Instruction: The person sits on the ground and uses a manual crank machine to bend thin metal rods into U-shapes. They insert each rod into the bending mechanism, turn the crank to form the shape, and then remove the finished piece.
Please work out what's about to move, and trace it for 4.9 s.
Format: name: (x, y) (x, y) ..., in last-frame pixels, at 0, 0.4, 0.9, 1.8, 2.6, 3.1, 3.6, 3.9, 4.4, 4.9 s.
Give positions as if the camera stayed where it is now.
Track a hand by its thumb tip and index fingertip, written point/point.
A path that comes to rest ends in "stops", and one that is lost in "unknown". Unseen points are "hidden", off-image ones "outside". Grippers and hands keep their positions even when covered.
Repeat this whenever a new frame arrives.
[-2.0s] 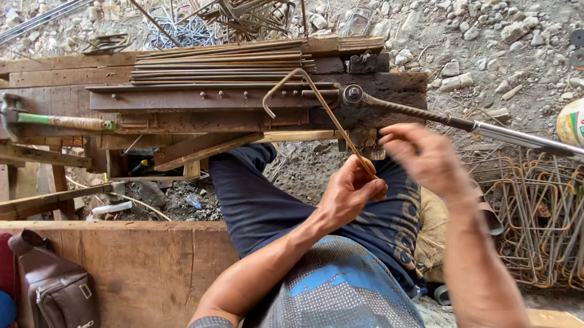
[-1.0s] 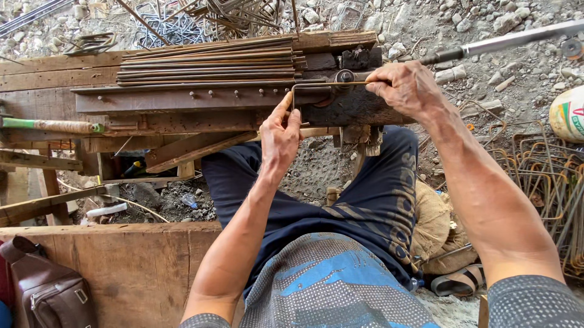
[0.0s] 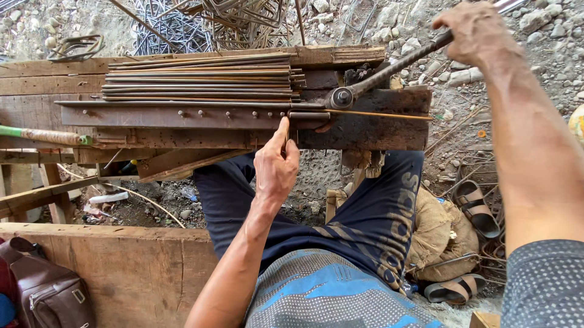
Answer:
long metal bending lever with chrome handle: (447, 38) (452, 42) (476, 121) (464, 181) (468, 167) (467, 162) (466, 161) (463, 160) (468, 159) (468, 154)
thin rusty metal rod: (333, 111) (334, 113) (333, 122) (335, 127) (335, 124) (334, 122) (333, 124) (324, 123) (296, 115) (298, 114)
left hand: (290, 142)/(284, 118) (287, 144)/(284, 119) (287, 144)/(285, 119) (329, 188)/(335, 192) (333, 189)/(340, 191) (317, 188)/(316, 174) (294, 147)/(295, 141) (302, 138)/(301, 130) (319, 161)/(317, 145) (316, 157)/(320, 146)
right hand: (451, 43)/(435, 29) (477, 32)/(484, 40) (476, 125)/(509, 142) (464, 195)/(487, 213) (470, 180)/(486, 188) (486, 169)/(487, 183) (480, 170)/(489, 184) (476, 174)/(488, 184) (490, 165)/(491, 182) (485, 160)/(489, 174)

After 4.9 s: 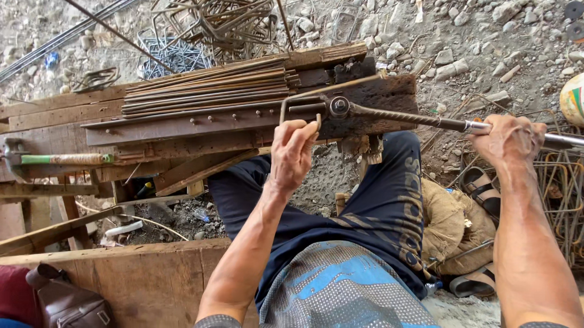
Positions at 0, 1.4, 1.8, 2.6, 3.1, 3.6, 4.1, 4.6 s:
long metal bending lever with chrome handle: (460, 126) hidden (432, 29) (461, 106) (450, 161) (461, 140) stops
thin rusty metal rod: (294, 98) (308, 103) (309, 98) (314, 105) (309, 108) (309, 108) (309, 109) (288, 75)
left hand: (315, 135)/(317, 124) (321, 144)/(330, 123) (324, 142)/(323, 127) (325, 143)/(319, 151) (325, 142)/(315, 148) (330, 145)/(324, 145) (303, 151)/(299, 128) (301, 97)/(302, 85)

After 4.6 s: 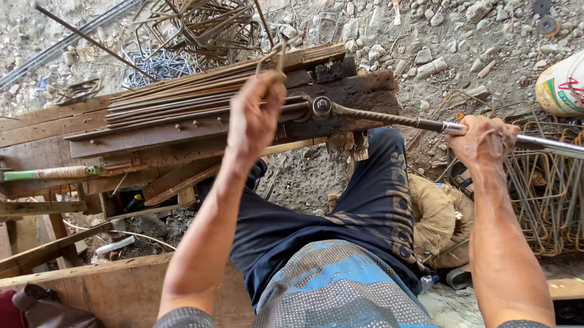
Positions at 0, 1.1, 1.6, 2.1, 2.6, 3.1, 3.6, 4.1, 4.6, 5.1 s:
long metal bending lever with chrome handle: (439, 126) (423, 49) (419, 47) (416, 45) (431, 151) (438, 116) (423, 173) (437, 125) (437, 117) (437, 124)
thin rusty metal rod: (270, 73) (294, 116) (296, 114) (290, 118) (289, 109) (294, 117) (291, 118) (292, 117) (292, 106) (265, 42)
left hand: (284, 93)/(284, 81) (315, 143)/(311, 116) (319, 138)/(318, 114) (313, 143)/(309, 117) (310, 140)/(310, 113) (316, 137)/(313, 115) (312, 138)/(312, 114) (315, 135)/(311, 123) (308, 100)/(306, 104) (238, 39)/(239, 35)
right hand: (457, 123)/(463, 139) (446, 34)/(454, 42) unknown

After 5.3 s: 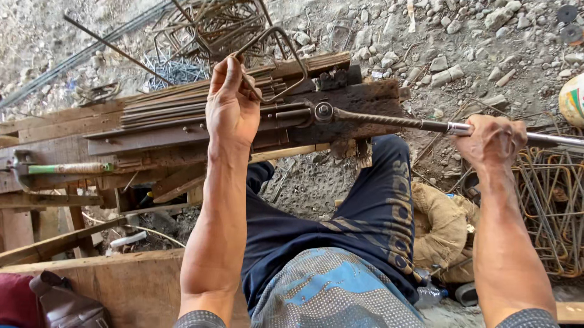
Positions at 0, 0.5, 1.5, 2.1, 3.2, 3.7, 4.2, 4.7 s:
long metal bending lever with chrome handle: (444, 128) (443, 135) (442, 137) (443, 138) (445, 134) (441, 85) (424, 50) (400, 31)
thin rusty metal rod: (269, 64) (113, 89) (93, 100) stops
thin rusty metal rod: hidden hidden hidden hidden (201, 90) (239, 117) (243, 118) (243, 115)
left hand: (234, 64)/(233, 60) (113, 105)/(112, 105) (143, 98)/(143, 92) (195, 99)/(194, 89) (194, 93)/(192, 90) (232, 120)/(232, 115) (233, 120)/(234, 116) (231, 118)/(238, 116)
right hand: (464, 120)/(472, 141) (457, 129)/(469, 148) (459, 136)/(468, 153) (456, 132)/(467, 150) (462, 130)/(467, 143) (431, 96)/(445, 78) (431, 59)/(431, 39) (405, 33)/(412, 31)

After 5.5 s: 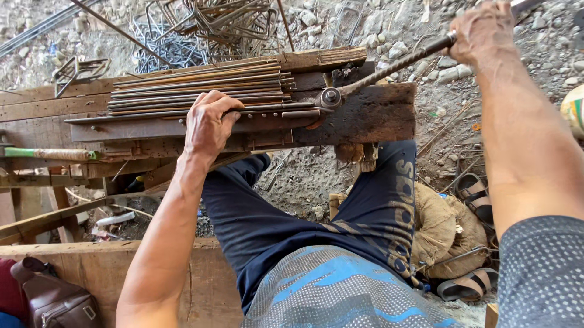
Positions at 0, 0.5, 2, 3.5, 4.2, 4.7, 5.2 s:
long metal bending lever with chrome handle: (444, 43) (453, 168) (430, 29) (430, 29) (415, 28) (437, 36) (459, 88)
thin rusty metal rod: (239, 110) (235, 110) (402, 134) (345, 107) (353, 106) (355, 106) (343, 139)
left hand: (237, 113)/(240, 103) (242, 114)/(244, 104) (347, 154)/(346, 130) (286, 121)/(285, 109) (282, 121)/(281, 108) (279, 121)/(279, 109) (276, 131)/(276, 115)
right hand: (447, 44)/(467, 49) (439, 172)/(466, 188) (398, 149)/(388, 145) (400, 107)/(397, 104) (421, 40)/(411, 25) (435, 47)/(446, 36) (440, 94)/(476, 102)

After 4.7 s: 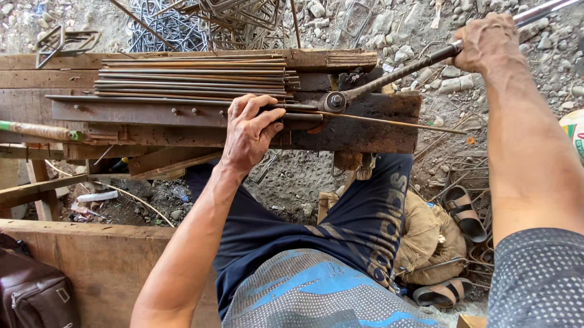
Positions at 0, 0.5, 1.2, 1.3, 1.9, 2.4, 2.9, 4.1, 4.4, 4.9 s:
long metal bending lever with chrome handle: (451, 51) (468, 109) (442, 207) (448, 202) (458, 167) (460, 162) (461, 163) (465, 177) (465, 152) (455, 91)
thin rusty metal rod: (363, 118) (347, 151) (317, 168) (319, 170) (322, 153) (322, 171) (284, 165) (317, 144) (380, 110) (326, 118)
left hand: (283, 125)/(284, 112) (279, 134)/(281, 119) (295, 200)/(304, 192) (304, 203)/(314, 196) (319, 216)/(322, 217) (319, 220)/(328, 209) (300, 241)/(303, 229) (334, 230)/(331, 220) (317, 217)/(318, 207) (281, 156)/(269, 130)
right hand: (448, 62)/(459, 52) (447, 112)/(481, 124) (434, 212)/(449, 221) (441, 204)/(453, 213) (443, 171)/(463, 177) (447, 164)/(466, 168) (448, 164)/(466, 169) (319, 195)/(322, 192) (407, 144)/(405, 145) (360, 126)/(356, 127)

